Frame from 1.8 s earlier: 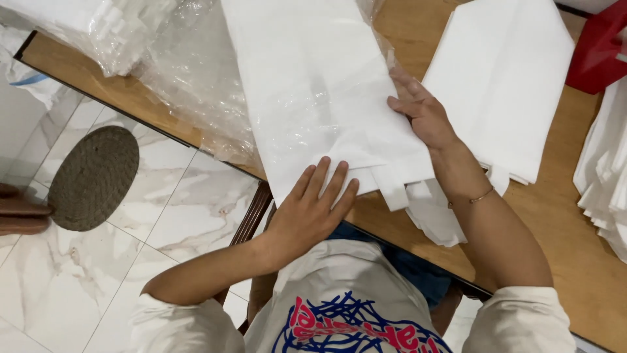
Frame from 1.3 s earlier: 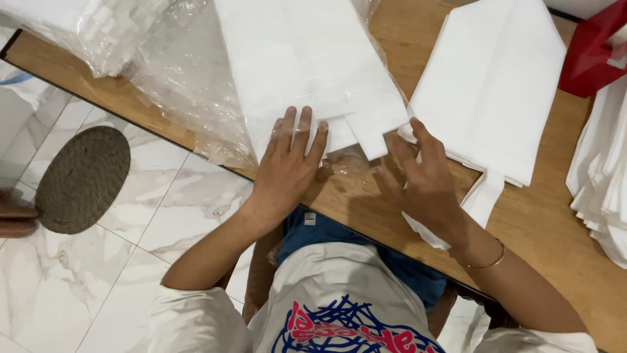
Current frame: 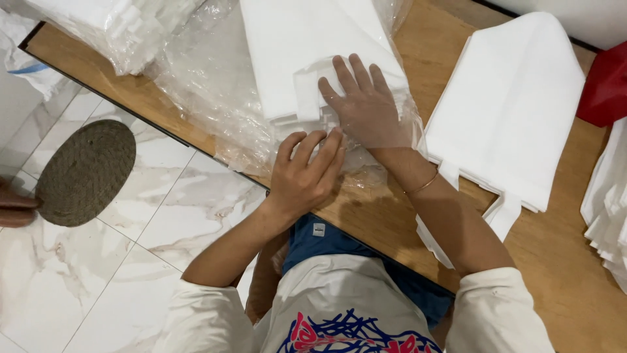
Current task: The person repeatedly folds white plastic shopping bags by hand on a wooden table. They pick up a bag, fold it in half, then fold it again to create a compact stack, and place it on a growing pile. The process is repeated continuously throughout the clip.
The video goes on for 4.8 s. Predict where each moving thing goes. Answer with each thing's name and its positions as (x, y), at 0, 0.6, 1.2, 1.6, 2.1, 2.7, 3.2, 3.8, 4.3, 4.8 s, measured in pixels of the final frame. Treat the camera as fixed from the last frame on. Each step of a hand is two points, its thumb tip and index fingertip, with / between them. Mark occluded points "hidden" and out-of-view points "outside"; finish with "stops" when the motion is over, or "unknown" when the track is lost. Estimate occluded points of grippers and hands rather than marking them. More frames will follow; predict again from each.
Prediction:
bunch of white tote bags: (505, 110) (505, 110) (505, 110) (505, 110) (505, 110) (505, 110) (505, 110) (533, 102) (536, 100) (549, 100)
left hand: (338, 149)/(341, 139) (371, 177)/(372, 148) (351, 150)/(345, 108) (360, 170)/(349, 130) (368, 186)/(381, 158) (483, 143)/(477, 106) (471, 141)/(457, 110) (497, 128)/(477, 106) (487, 127)/(471, 94) (504, 150)/(506, 113)
right hand: (338, 104)/(324, 80) (350, 134)/(352, 101) (359, 115)/(353, 85) (354, 134)/(352, 103) (378, 179)/(377, 154) (552, 177)/(556, 181) (547, 180)/(571, 172) (609, 175)/(605, 160) (619, 179)/(618, 157) (568, 187)/outside

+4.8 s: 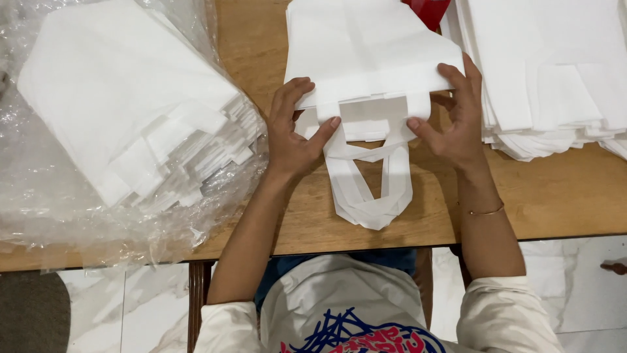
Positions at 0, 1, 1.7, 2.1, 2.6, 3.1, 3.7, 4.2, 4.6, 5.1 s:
bunch of white tote bags: (364, 44) (355, 54) (402, 48) (335, 78) (324, 82) (330, 73) (328, 71) (358, 84) (370, 92) (375, 90)
left hand: (336, 118)/(314, 87) (332, 119)/(322, 103) (373, 141)/(371, 126) (368, 142)/(394, 128) (364, 159)/(377, 149) (385, 134)/(379, 98) (409, 113)/(393, 94) (387, 102)/(385, 71) (381, 88)/(374, 82) (365, 87)/(367, 73)
right hand: (410, 118)/(438, 69) (415, 97)/(442, 83) (437, 104)/(445, 108) (390, 122)/(395, 114) (444, 85)/(450, 75) (419, 109)/(421, 88) (414, 121)/(414, 100) (440, 101)/(449, 96) (464, 96)/(469, 98) (462, 104)/(478, 96)

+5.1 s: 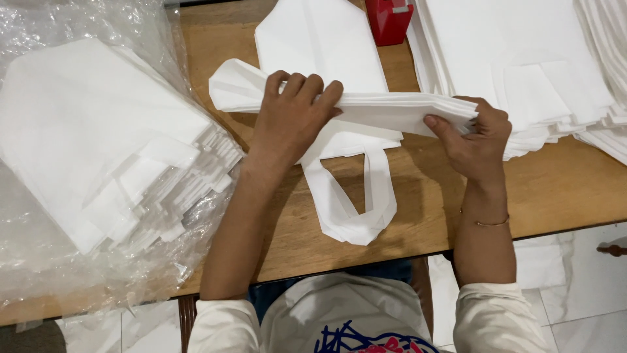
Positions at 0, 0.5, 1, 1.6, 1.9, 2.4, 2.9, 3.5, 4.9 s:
bunch of white tote bags: (348, 106) (356, 97) (326, 111) (276, 163) (302, 179) (248, 241) (210, 233) (237, 225) (191, 207)
clear plastic packaging sleeve: (110, 157) (110, 157) (110, 157) (110, 157) (114, 169) (103, 184) (64, 213) (99, 181) (99, 181)
left hand: (333, 108)/(332, 95) (299, 102)/(329, 99) (243, 109)/(277, 104) (138, 241)/(179, 221) (116, 181)/(101, 193) (106, 192)/(104, 210) (182, 273)/(191, 252) (210, 254)/(177, 224) (232, 308)/(203, 239)
right hand: (431, 116)/(445, 107) (416, 105)/(473, 71) (403, 117)/(405, 117) (313, 183)/(298, 150) (327, 209)/(310, 157) (299, 258)/(235, 249) (207, 243)/(170, 213) (254, 192)/(233, 159) (283, 222)/(283, 159)

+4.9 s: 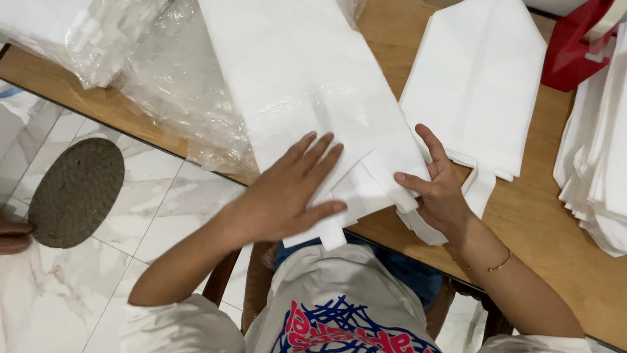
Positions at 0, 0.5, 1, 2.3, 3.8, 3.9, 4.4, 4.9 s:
bunch of white tote bags: (328, 123) (296, 73) (293, 61) (275, 33) (304, 26) stops
bunch of white tote bags: (475, 83) (475, 83) (475, 83) (475, 83) (475, 83) (475, 83) (497, 79) (508, 72)
left hand: (348, 208)/(339, 149) (333, 167)/(334, 130) (318, 152)/(326, 106) (355, 188)/(354, 184) (439, 125)/(428, 96) (441, 125)/(429, 96) (456, 112)/(438, 90) (459, 93)/(447, 78)
right hand: (396, 176)/(419, 127) (376, 164)/(420, 121) (327, 154)/(320, 139) (301, 154)/(297, 105) (505, 145)/(536, 137) (505, 145)/(533, 137) (553, 130)/(558, 130) (590, 130)/(588, 124)

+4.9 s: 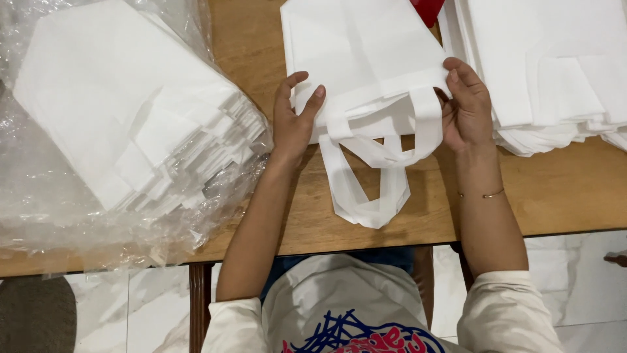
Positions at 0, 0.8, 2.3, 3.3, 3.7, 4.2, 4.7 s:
bunch of white tote bags: (361, 44) (375, 51) (347, 51) (331, 79) (335, 81) (328, 75) (326, 75)
left hand: (320, 89)/(307, 76) (358, 131)/(320, 81) (357, 115)/(325, 95) (349, 143)/(378, 129) (362, 149)/(378, 138) (392, 125)/(390, 75) (405, 117)/(392, 102)
right hand: (450, 71)/(448, 64) (415, 106)/(455, 61) (409, 103)/(410, 91) (426, 88)/(450, 60) (419, 102)/(430, 70) (409, 112)/(406, 88) (406, 121)/(403, 104)

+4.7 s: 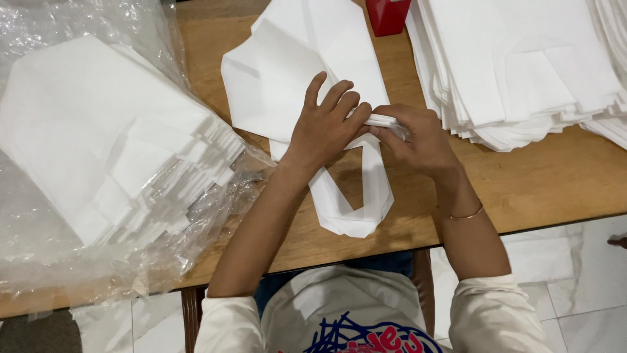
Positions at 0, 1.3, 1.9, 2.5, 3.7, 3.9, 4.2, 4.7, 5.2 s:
bunch of white tote bags: (299, 90) (321, 101) (293, 121) (299, 234) (210, 228) (216, 229) (212, 233) (220, 230) (236, 230)
clear plastic packaging sleeve: (116, 152) (116, 152) (116, 152) (109, 164) (76, 178) (79, 174) (72, 176) stops
left hand: (375, 127)/(361, 114) (299, 86)/(267, 87) (219, 215)/(180, 173) (87, 147)/(82, 169) (204, 250)/(195, 209) (203, 251)/(198, 207) (215, 240)/(207, 197) (187, 267)/(154, 242) (205, 233)/(178, 205)
right hand: (375, 131)/(370, 115) (393, 86)/(418, 97) (337, 132)/(349, 128) (369, 264)/(353, 234) (230, 262)/(222, 214) (221, 267)/(212, 206) (220, 243)/(217, 199) (240, 178)/(221, 150) (241, 169)/(227, 148)

